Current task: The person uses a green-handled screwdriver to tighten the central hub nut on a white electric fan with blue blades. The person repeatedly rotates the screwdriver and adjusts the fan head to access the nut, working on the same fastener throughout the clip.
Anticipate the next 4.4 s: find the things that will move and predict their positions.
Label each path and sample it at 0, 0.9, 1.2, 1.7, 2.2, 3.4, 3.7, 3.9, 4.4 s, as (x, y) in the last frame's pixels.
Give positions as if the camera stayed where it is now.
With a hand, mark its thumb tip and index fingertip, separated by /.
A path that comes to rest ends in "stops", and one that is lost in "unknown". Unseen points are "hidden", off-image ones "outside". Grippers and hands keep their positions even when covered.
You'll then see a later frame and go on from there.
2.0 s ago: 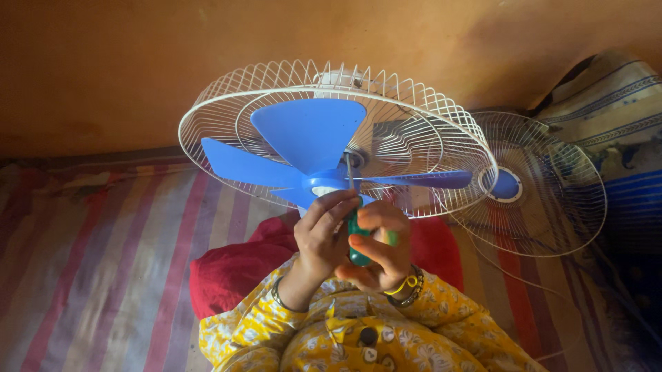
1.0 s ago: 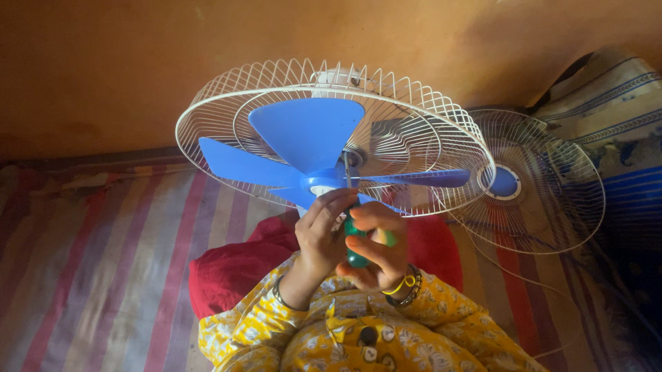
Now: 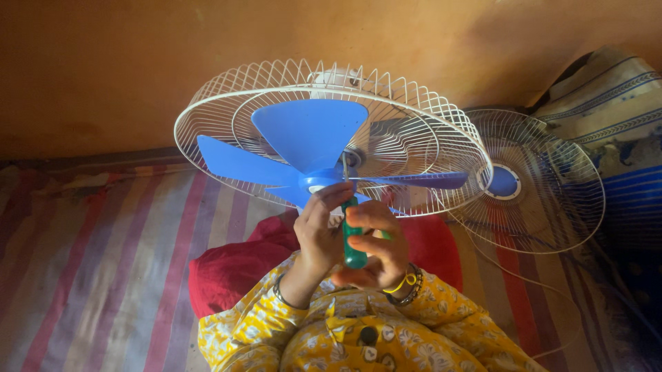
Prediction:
white electric fan with blue blades: (330, 164) (330, 164) (330, 164) (330, 164) (330, 164) (330, 161) (327, 160) (328, 158) (324, 152)
right hand: (339, 277)/(355, 240) (345, 248)/(359, 224) (339, 240)/(359, 225) (339, 249)/(360, 225) (330, 255)/(352, 228) (338, 256)/(350, 225) (339, 253)/(353, 227) (355, 244)/(357, 219) (341, 240)/(352, 232)

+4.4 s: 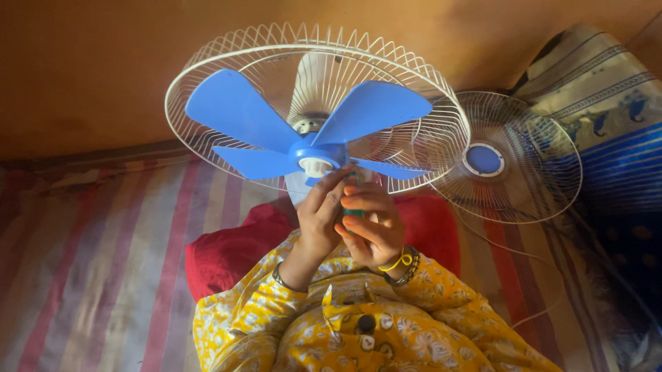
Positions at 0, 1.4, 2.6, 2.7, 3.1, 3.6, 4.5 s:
green-handled screwdriver: (354, 194) (358, 212) (346, 205) (345, 202) (345, 202) (354, 189) (364, 144)
left hand: (351, 196)/(349, 175) (365, 233)/(358, 208) (353, 220)/(347, 200) (354, 221)/(347, 200) (349, 207)/(339, 186) (355, 204)/(342, 175) (377, 144)/(381, 120)
right hand: (336, 229)/(347, 220) (344, 257)/(358, 257) (337, 252)/(346, 257) (337, 252)/(345, 255) (340, 258)/(340, 253) (352, 221)/(358, 216) (366, 145)/(364, 122)

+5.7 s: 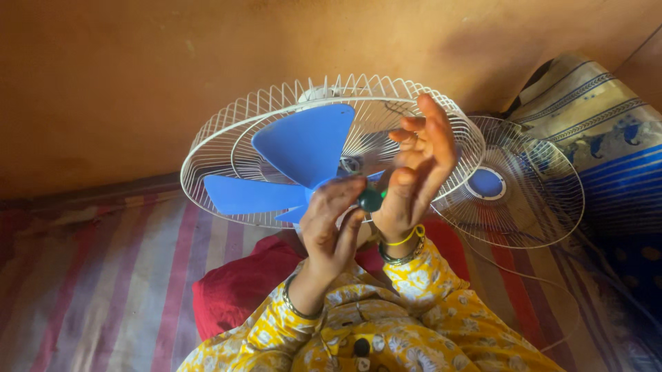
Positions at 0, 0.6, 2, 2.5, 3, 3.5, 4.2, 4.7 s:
green-handled screwdriver: (368, 196) (374, 172) (368, 220) (375, 196) (364, 204) (354, 210) stops
left hand: (364, 211)/(364, 184) (370, 246)/(357, 165) (364, 269)/(368, 251) (315, 193)/(298, 175) (337, 219)/(326, 198) (360, 233)/(354, 212) (366, 234)/(357, 209) (364, 237)/(351, 218)
right hand: (411, 187)/(429, 121) (415, 226)/(395, 134) (393, 276)/(366, 230) (396, 236)/(393, 194) (362, 248)/(398, 229) (347, 257)/(372, 243) (357, 255)/(375, 239) (351, 261)/(377, 244)

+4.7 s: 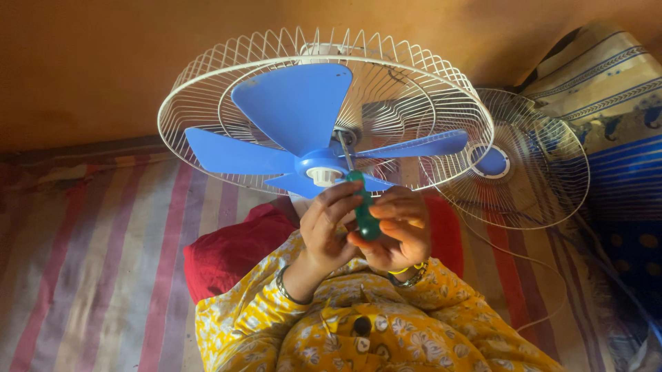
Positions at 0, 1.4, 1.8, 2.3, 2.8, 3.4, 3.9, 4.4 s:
green-handled screwdriver: (358, 190) (360, 194) (360, 194) (354, 194) (360, 196) (358, 197) (376, 196) (408, 167)
left hand: (367, 215)/(355, 196) (372, 219)/(356, 199) (371, 218)/(359, 202) (367, 219)/(350, 204) (367, 221)/(355, 209) (367, 227)/(350, 210) (367, 194)/(367, 176) (393, 172)/(396, 145)
right hand: (353, 240)/(382, 224) (352, 242)/(367, 220) (353, 242)/(370, 224) (345, 244)/(358, 237) (345, 244)/(360, 240) (346, 241)/(358, 239) (378, 221)/(384, 215) (419, 186)/(444, 168)

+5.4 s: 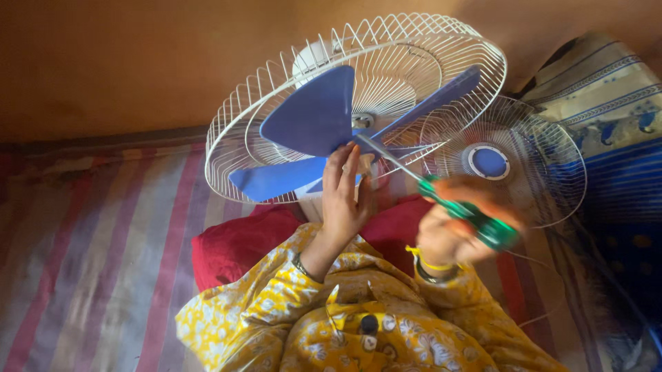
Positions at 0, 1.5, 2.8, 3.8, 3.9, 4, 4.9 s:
green-handled screwdriver: (440, 192) (321, 120) (355, 156) (356, 193) (360, 193) (363, 194) (365, 189)
white electric fan with blue blades: (352, 134) (342, 142) (338, 144) (343, 141) stops
left hand: (366, 177)/(354, 145) (332, 164)/(311, 135) (361, 168)/(344, 138) (367, 204)/(354, 179) (358, 197)/(355, 177) (357, 195)/(356, 175) (365, 187)/(361, 166)
right hand: (460, 220)/(485, 198) (336, 126)/(314, 98) (350, 167)/(373, 149) (356, 226)/(374, 207) (360, 224)/(377, 204) (358, 226)/(378, 203) (364, 214)/(376, 197)

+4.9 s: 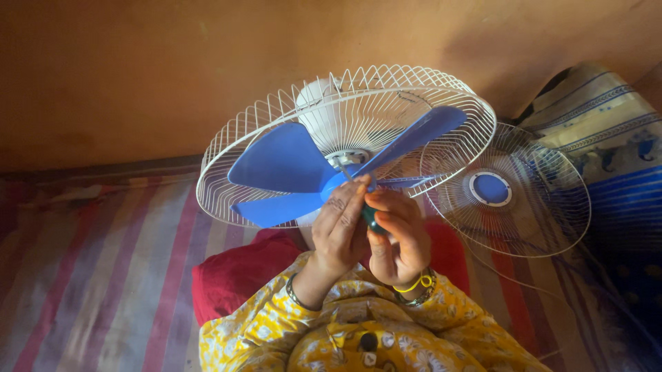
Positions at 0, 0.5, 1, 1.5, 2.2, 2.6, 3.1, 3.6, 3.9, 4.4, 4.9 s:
green-handled screwdriver: (367, 209) (361, 202) (360, 179) (362, 132) (492, 197) (440, 210) (419, 229) (369, 260) (438, 215) (429, 255) (447, 248)
left hand: (367, 207)/(363, 187) (357, 204)/(353, 175) (338, 186)/(331, 165) (333, 181)/(338, 165) (319, 193)/(313, 190) (324, 222)/(306, 194) (324, 196)/(324, 181) (339, 200)/(344, 166) (358, 212)/(342, 174) (357, 207)/(311, 174) (357, 207)/(310, 173)
right hand: (367, 232)/(378, 216) (363, 232)/(379, 216) (332, 186)/(343, 155) (343, 143)/(351, 118) (507, 206)/(579, 198) (448, 220)/(502, 212) (423, 245)/(467, 233) (368, 290)/(378, 292) (444, 234)/(440, 206) (488, 314)/(457, 259) (495, 281)/(452, 242)

